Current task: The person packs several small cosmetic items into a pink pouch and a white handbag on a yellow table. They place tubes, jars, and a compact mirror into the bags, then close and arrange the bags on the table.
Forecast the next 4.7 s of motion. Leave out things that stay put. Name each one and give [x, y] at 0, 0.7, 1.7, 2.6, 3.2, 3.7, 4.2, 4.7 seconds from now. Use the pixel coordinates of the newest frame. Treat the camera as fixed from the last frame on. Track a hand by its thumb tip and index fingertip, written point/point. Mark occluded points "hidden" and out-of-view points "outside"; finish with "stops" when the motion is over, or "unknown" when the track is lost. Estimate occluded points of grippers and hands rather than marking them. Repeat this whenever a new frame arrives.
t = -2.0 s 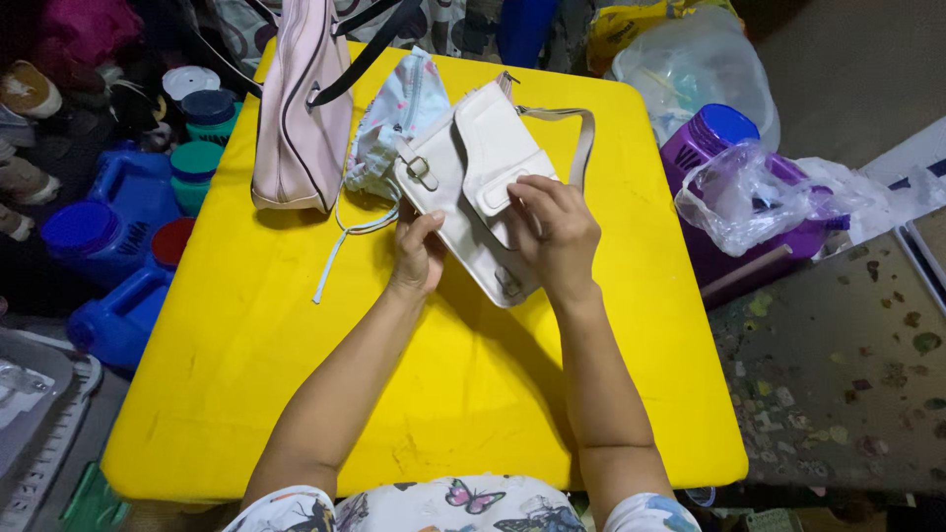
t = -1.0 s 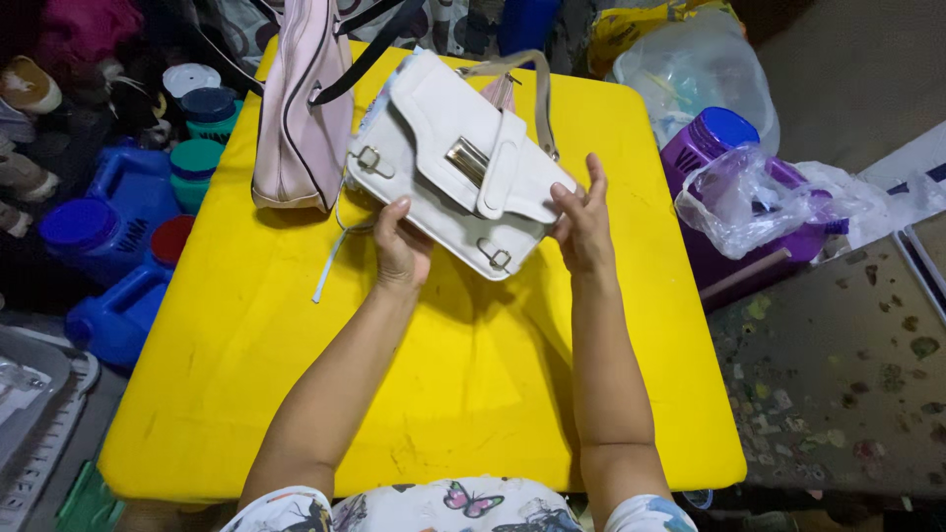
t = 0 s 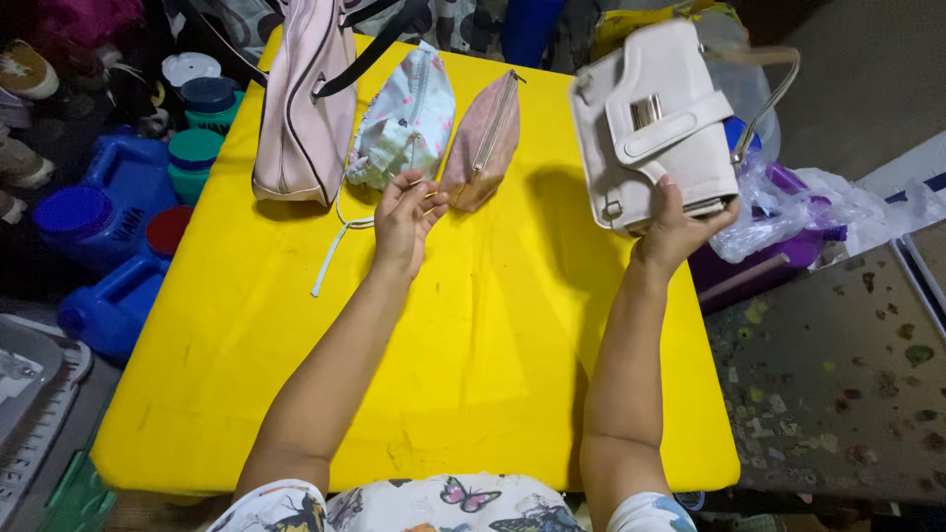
white buckled handbag: [653, 130] [620, 153] [604, 159] stops
light blue floral pouch: [404, 121] [404, 121] [404, 121] [424, 110] [421, 116] [411, 120] stops
small pink zip pouch: [482, 142] [482, 142] [482, 142] [508, 136] stops
left hand: [421, 186]/[417, 174] [402, 189]/[396, 181] [399, 201]/[386, 176] [459, 191]/[422, 156] [428, 184]/[408, 159] [315, 137]/[275, 109] [298, 121]/[264, 96] [302, 126]/[266, 99]
right hand: [668, 179]/[726, 178] [611, 181]/[671, 182] [446, 223]/[449, 197] [503, 204]/[514, 189] [491, 215]/[501, 185] [473, 238]/[478, 216] [450, 246]/[450, 227] [410, 231]/[414, 231]

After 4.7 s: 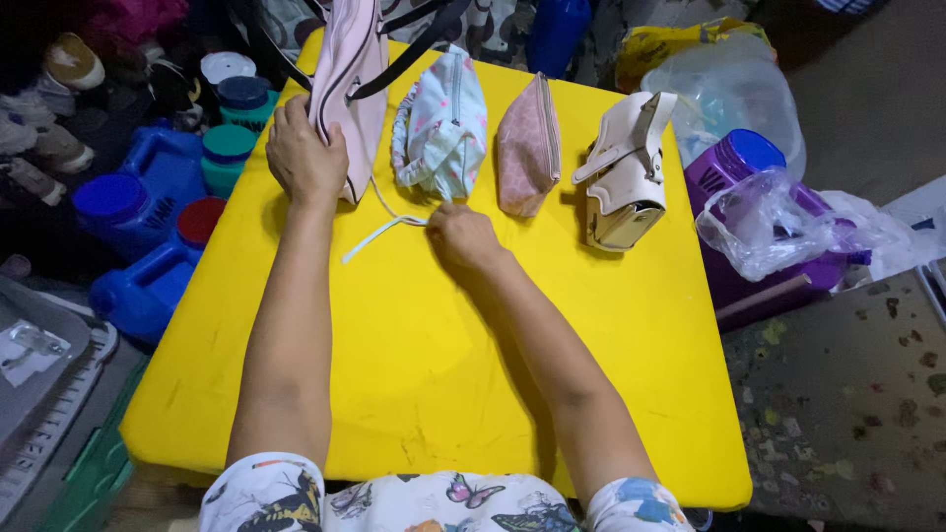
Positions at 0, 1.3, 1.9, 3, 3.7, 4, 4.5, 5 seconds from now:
pink handbag with black handles: [349, 98] [348, 122] [357, 124] [352, 128] [345, 131] [344, 131] [324, 172] [287, 231]
left hand: [336, 126]/[305, 99] [380, 160]/[349, 141] [369, 152]/[351, 154] [365, 122]/[297, 93] [404, 112]/[352, 61] [389, 103]/[350, 82] [302, 57]/[275, 48] [277, 38]/[270, 55]
right hand: [433, 233]/[436, 234] [425, 229]/[430, 199] [394, 185]/[406, 171] [433, 113]/[435, 90] [417, 151]/[411, 82] [419, 170]/[423, 107] [463, 172]/[468, 133] [462, 218]/[454, 162]

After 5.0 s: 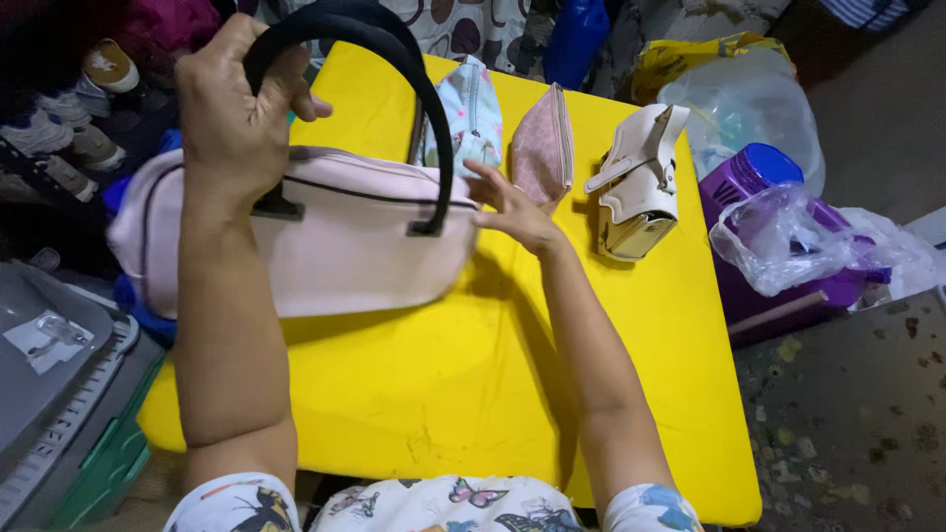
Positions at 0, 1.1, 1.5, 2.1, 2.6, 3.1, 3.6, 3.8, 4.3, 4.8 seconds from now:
pink handbag with black handles: [303, 229] [488, 235] [481, 236] stops
left hand: [304, 44]/[297, 61] [473, 196]/[483, 159] [438, 344]/[465, 320] [445, 348]/[460, 323] [503, 278]/[500, 245] [500, 256]/[511, 190] [488, 253]/[512, 195] [487, 251]/[511, 196] [490, 254]/[512, 195] [495, 259]/[512, 193]
right hand: [473, 222]/[466, 167] [608, 221]/[608, 200] [602, 228]/[607, 203] [608, 228]/[606, 237] [606, 235]/[601, 241] [606, 246]/[604, 250] [620, 227]/[619, 222] [622, 220]/[621, 212] [618, 202]/[618, 192] [546, 172]/[546, 161]

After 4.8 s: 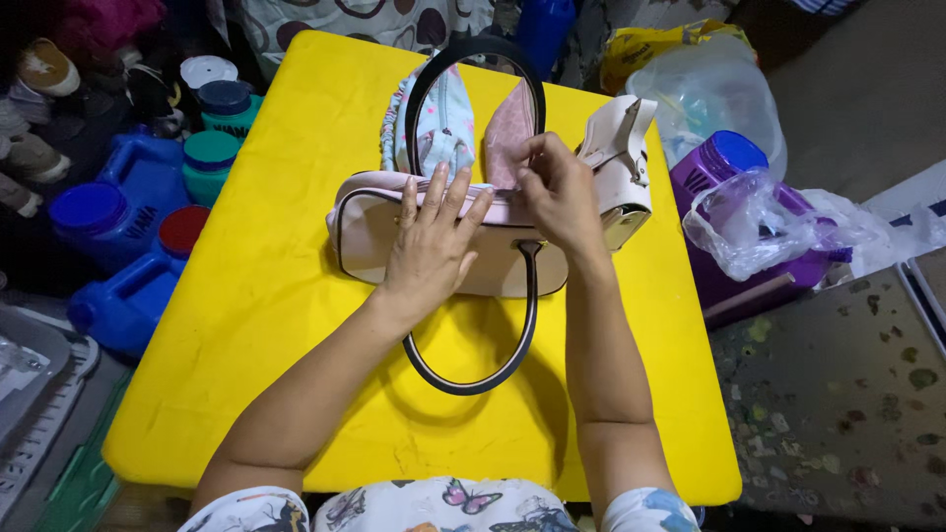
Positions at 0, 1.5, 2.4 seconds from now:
left hand: [473, 258]/[488, 190] [493, 226]/[493, 210] [484, 216]/[469, 208]
right hand: [521, 168]/[520, 157] [540, 249]/[543, 242] [540, 256]/[544, 254]

